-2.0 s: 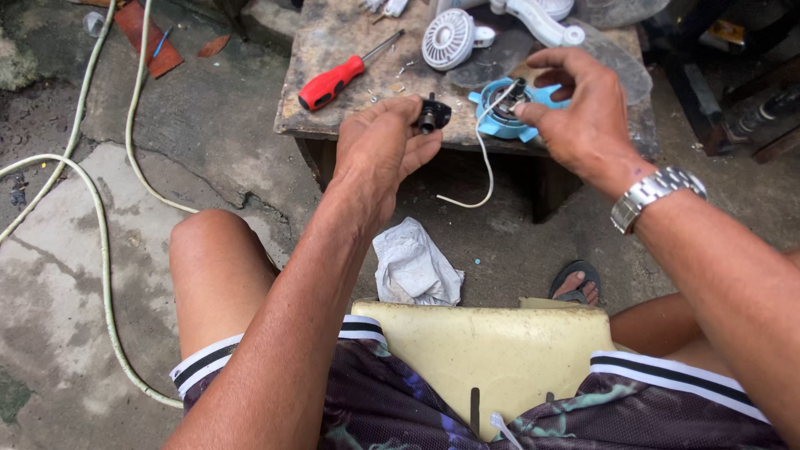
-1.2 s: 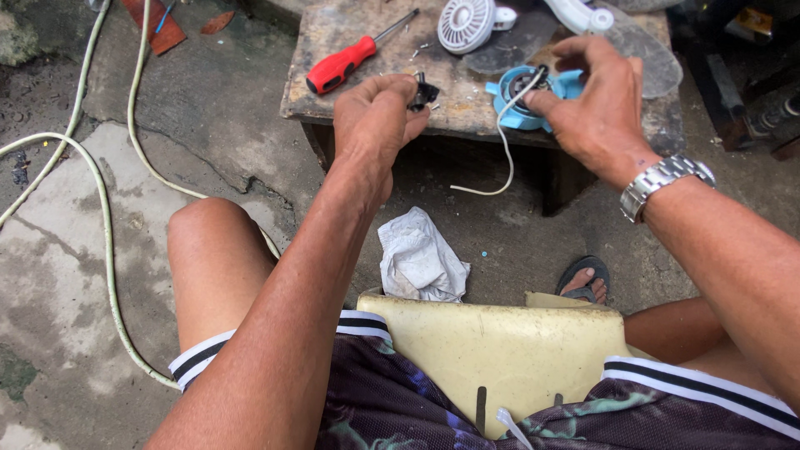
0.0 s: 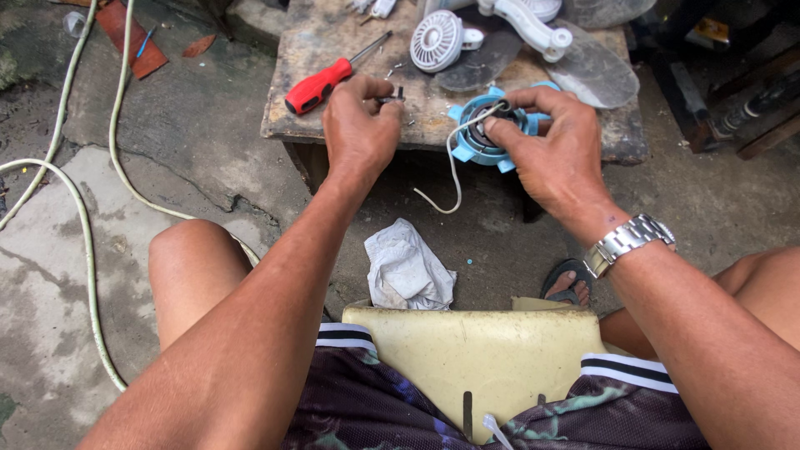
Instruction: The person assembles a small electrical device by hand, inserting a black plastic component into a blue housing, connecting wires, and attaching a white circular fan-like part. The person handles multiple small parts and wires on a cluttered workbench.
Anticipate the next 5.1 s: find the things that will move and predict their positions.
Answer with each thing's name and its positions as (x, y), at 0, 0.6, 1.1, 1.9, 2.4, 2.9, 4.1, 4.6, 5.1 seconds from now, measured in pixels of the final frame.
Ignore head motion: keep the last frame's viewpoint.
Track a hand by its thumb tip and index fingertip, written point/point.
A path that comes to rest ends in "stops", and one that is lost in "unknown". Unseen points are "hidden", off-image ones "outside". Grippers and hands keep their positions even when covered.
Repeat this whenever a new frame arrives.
small black plastic component: (392, 96) (390, 105) (385, 111) (369, 127) stops
blue motor housing with white wire: (492, 129) (501, 121) (508, 95) (513, 134) (535, 125) (570, 86) (559, 98) (561, 104) (589, 108)
left hand: (395, 104)/(385, 92) (390, 123)/(369, 93) (420, 90)/(403, 69) (474, 132)/(467, 92) (477, 108)/(462, 106) (525, 99)/(528, 92) (511, 34)/(512, 28) (506, 15)/(512, 8) (543, 12)/outside
right hand: (492, 126)/(500, 109) (499, 118)/(509, 99) (504, 97)/(521, 70) (503, 150)/(502, 103) (518, 140)/(562, 74) (540, 115)/(565, 27) (577, 74)/(540, 51) (592, 57)/(534, 45) (635, 31)/(539, 53)

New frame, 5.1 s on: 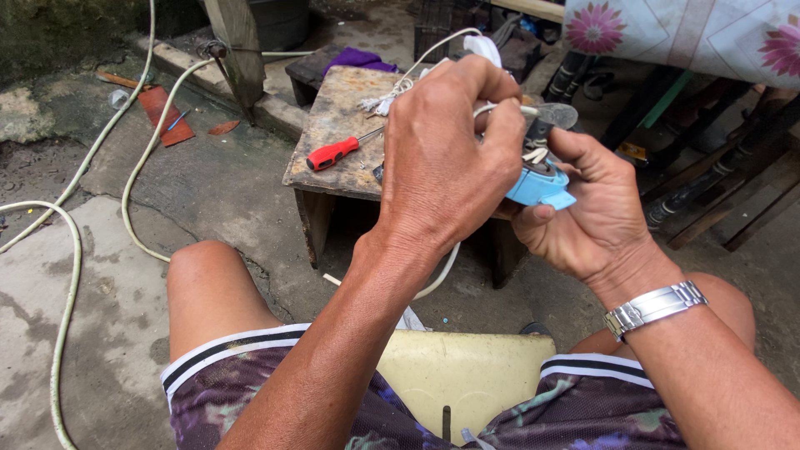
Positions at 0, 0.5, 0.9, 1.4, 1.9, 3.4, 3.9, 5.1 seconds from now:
blue motor housing with white wire: (534, 169) (531, 160) (515, 155) (515, 157) (512, 170) (506, 171) (504, 160) (515, 151)
left hand: (502, 108)/(502, 101) (491, 118)/(489, 114) (476, 139)/(471, 126) (503, 139)/(506, 97) (499, 140)/(498, 119) (490, 152)/(498, 121) (485, 145)/(488, 125) (504, 144)/(485, 138)
right hand: (560, 128)/(503, 135) (557, 115)/(511, 126) (536, 111)/(503, 130) (532, 112)/(505, 134) (525, 124)/(497, 149) (557, 102)/(485, 153) (551, 113)/(491, 135) (565, 101)/(495, 118)

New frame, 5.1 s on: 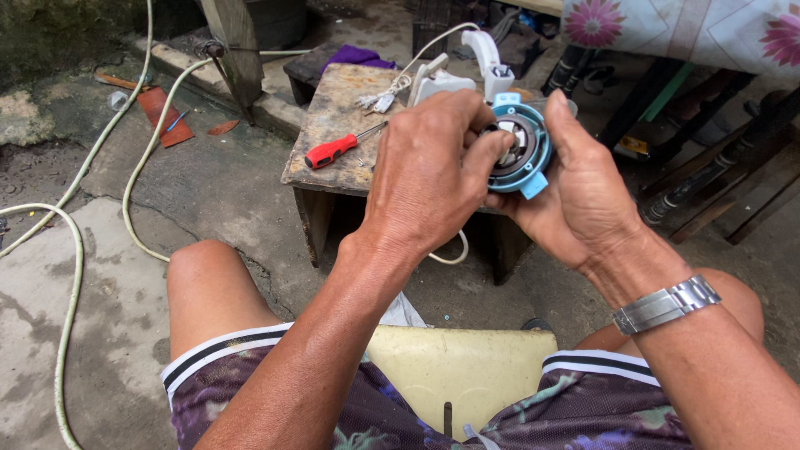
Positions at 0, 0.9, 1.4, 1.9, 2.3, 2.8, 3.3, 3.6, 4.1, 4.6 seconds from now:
blue motor housing with white wire: (512, 146) (535, 131) (532, 133) (523, 137) (514, 149) (503, 142) (484, 168) (469, 168) (461, 176) (462, 177)
left hand: (501, 140)/(482, 134) (520, 162)/(507, 101) (521, 153)/(503, 109) (521, 162)/(502, 108) (511, 172)/(486, 131) (499, 172)/(487, 107) (479, 172)/(471, 136) (463, 170)/(461, 146) (451, 176)/(458, 156) (451, 178)/(447, 149)
right hand: (562, 95)/(492, 113) (607, 71)/(516, 96) (589, 69)/(513, 105) (567, 89)/(508, 109) (550, 106)/(503, 115) (550, 102)/(512, 111) (522, 137)/(490, 136) (498, 149)/(476, 151) (482, 170)/(472, 171) (477, 178)/(471, 171)

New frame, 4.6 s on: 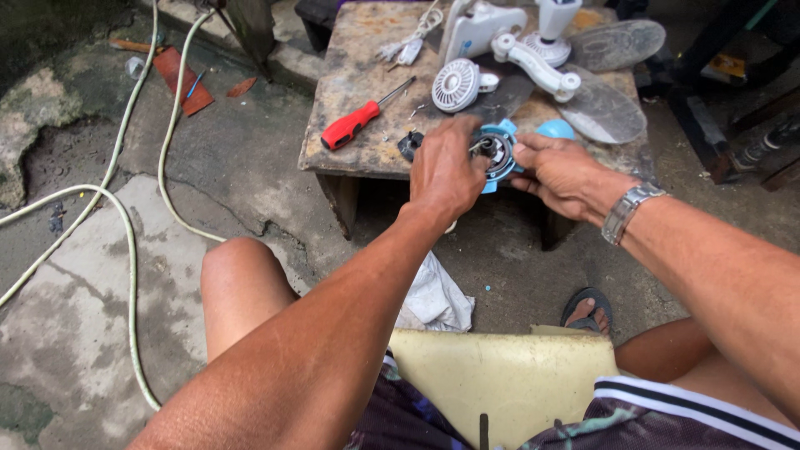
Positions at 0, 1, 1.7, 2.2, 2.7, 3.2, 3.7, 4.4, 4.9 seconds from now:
left hand: (482, 162)/(476, 124) (482, 151)/(473, 132) (483, 158)/(480, 140) (478, 168)/(480, 134) (469, 164)/(471, 122) (451, 141)/(452, 127) (453, 151)/(454, 133) (453, 157)/(454, 133) (444, 138)/(457, 127)

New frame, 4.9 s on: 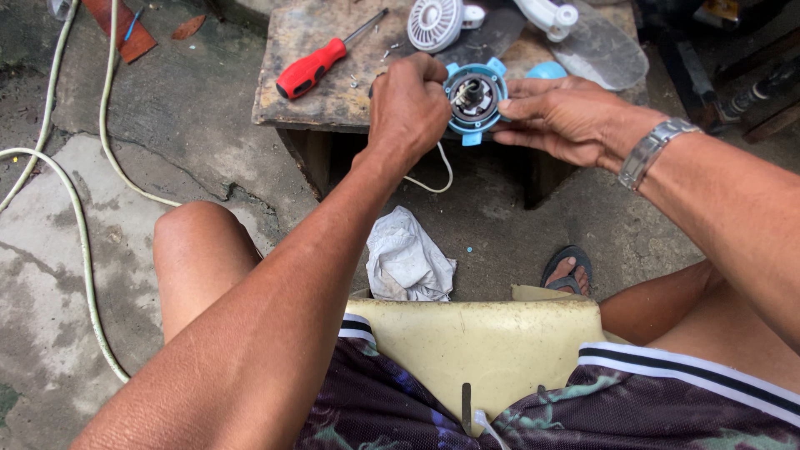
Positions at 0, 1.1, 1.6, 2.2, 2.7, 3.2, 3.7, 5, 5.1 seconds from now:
left hand: (427, 85)/(442, 73) (471, 131)/(468, 69) (475, 129)/(467, 70) (473, 124)/(465, 70) (475, 124)/(466, 69) (475, 110)/(457, 46) (468, 111)/(450, 60) (423, 113)/(416, 97) (408, 100)/(397, 75)
right hand: (500, 106)/(489, 95) (508, 91)/(495, 89) (507, 90)/(495, 90) (512, 88)/(495, 86) (511, 90)/(496, 86) (514, 93)/(495, 88) (511, 96)/(494, 90) (514, 93)/(507, 95) (514, 92)/(505, 95)

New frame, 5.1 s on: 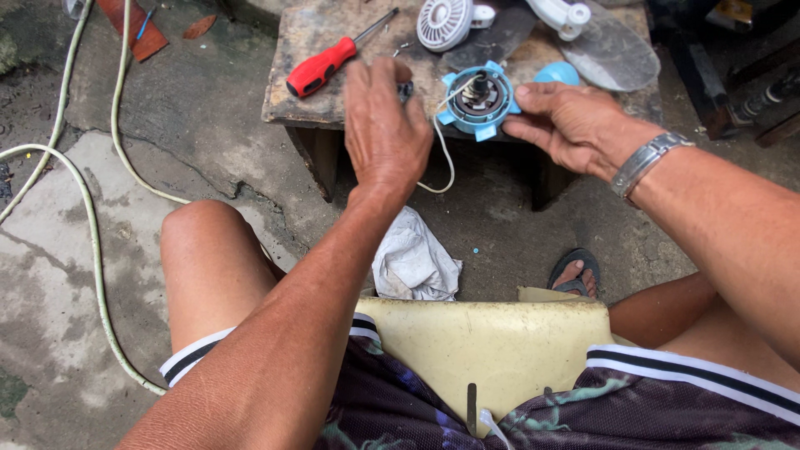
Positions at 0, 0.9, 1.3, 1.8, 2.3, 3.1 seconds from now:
small black plastic component: (402, 91) (400, 75) (405, 60) (401, 41) (403, 40) (438, 7)
left hand: (414, 99)/(403, 74) (404, 81)/(392, 68) (406, 76)/(391, 69) (389, 38)/(403, 51) (387, 37)/(412, 45) outside/(449, 3)
right hand: (521, 91)/(512, 94) (525, 92)/(518, 96) (525, 90)/(518, 96) (522, 85)/(522, 88) (529, 76)/(530, 75) outside/(524, 14)

